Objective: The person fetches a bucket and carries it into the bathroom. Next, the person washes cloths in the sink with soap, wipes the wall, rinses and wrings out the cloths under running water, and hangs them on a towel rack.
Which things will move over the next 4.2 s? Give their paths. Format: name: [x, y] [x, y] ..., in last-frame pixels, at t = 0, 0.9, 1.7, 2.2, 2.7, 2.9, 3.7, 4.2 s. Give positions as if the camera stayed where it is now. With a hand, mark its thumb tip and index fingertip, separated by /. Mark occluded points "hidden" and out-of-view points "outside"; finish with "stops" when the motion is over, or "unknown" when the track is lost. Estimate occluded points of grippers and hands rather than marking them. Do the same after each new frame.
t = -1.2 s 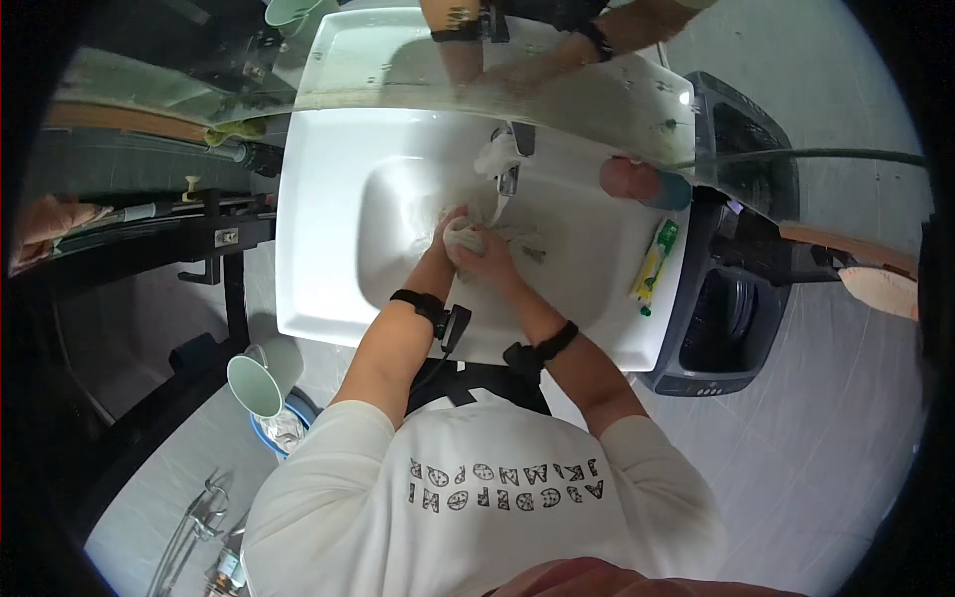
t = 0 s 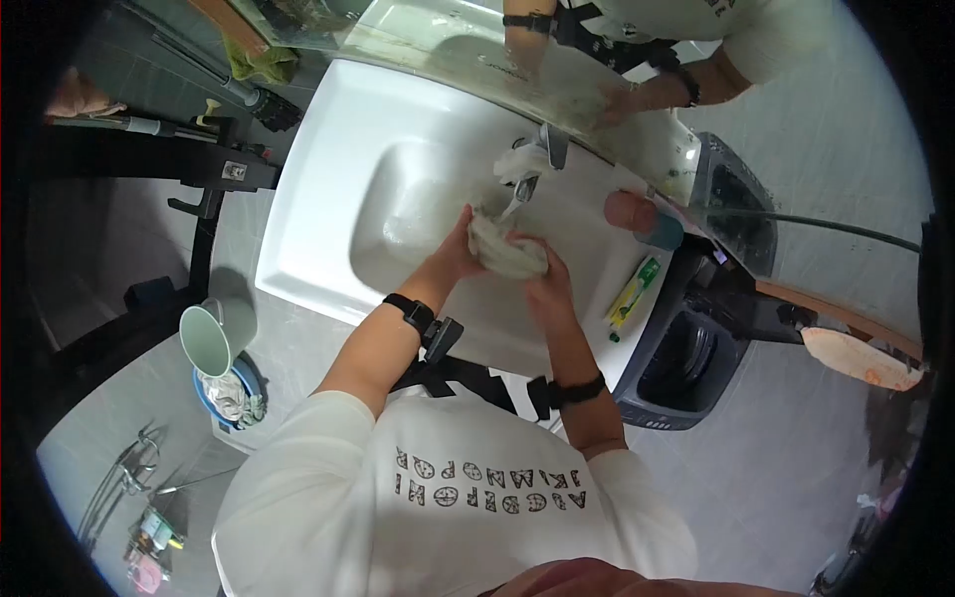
pale gray-green cloth: [506, 251] [487, 237] [511, 230] [503, 275] [468, 282] [445, 283] [329, 250] [348, 301]
left hand: [474, 209]/[498, 221] [460, 222]/[478, 228] [521, 242]/[517, 221] [526, 342]/[532, 336] [490, 340]/[499, 342] [442, 286]/[452, 279] [270, 229]/[298, 217] [315, 304]/[298, 229]
right hand: [511, 274]/[514, 240] [532, 207]/[514, 199] [529, 203]/[510, 200] [480, 256]/[488, 266] [456, 284]/[462, 276] [464, 246]/[465, 236] [415, 265]/[412, 248] [374, 318]/[377, 235]

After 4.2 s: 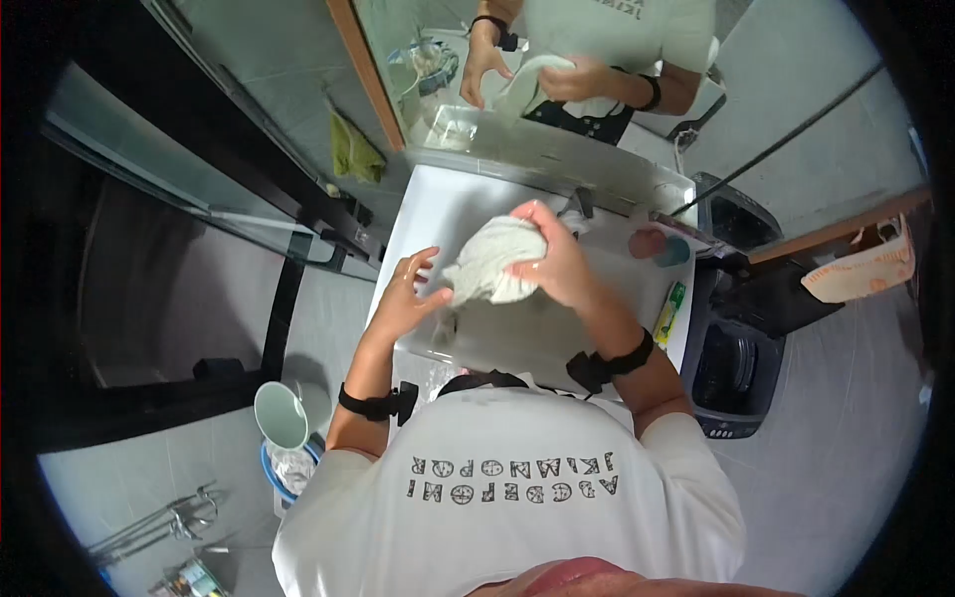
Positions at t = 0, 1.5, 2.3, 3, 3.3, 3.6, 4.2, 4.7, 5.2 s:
pale gray-green cloth: [497, 260] [831, 337] [835, 276] [870, 283] [847, 284] [870, 244] [870, 266] [879, 267] [879, 267]
cream towel with orange flowers: [862, 264] [862, 264] [862, 264] [862, 264] [862, 264] [862, 264] [862, 264] [874, 258] [862, 239]
left hand: [454, 297]/[438, 256] [861, 409]/[872, 389] [896, 300]/[900, 279] [919, 303]/[920, 304] [916, 294]/[919, 286] [922, 266]/[922, 251] [896, 332]/[903, 333] [890, 280]/[904, 256] [906, 223]/[902, 216]
right hand: [511, 267]/[511, 225] [904, 361]/[913, 346] [909, 231]/[912, 222] unknown

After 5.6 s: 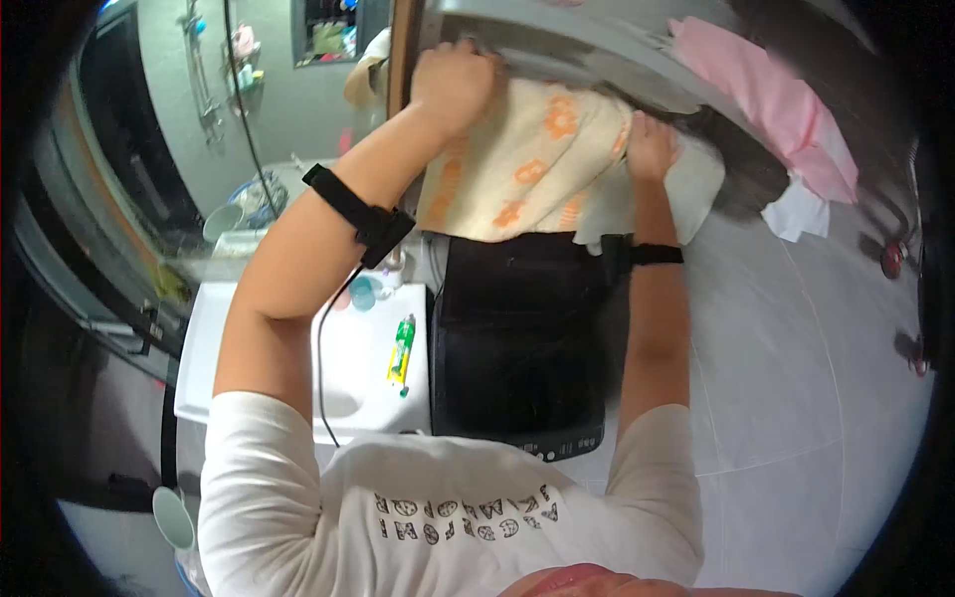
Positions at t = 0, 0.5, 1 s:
left hand: [476, 82]/[484, 69] [224, 360]/[223, 338] [127, 556]/[120, 547]
right hand: [639, 115]/[644, 110] [576, 177]/[578, 165] [264, 304]/[254, 282]

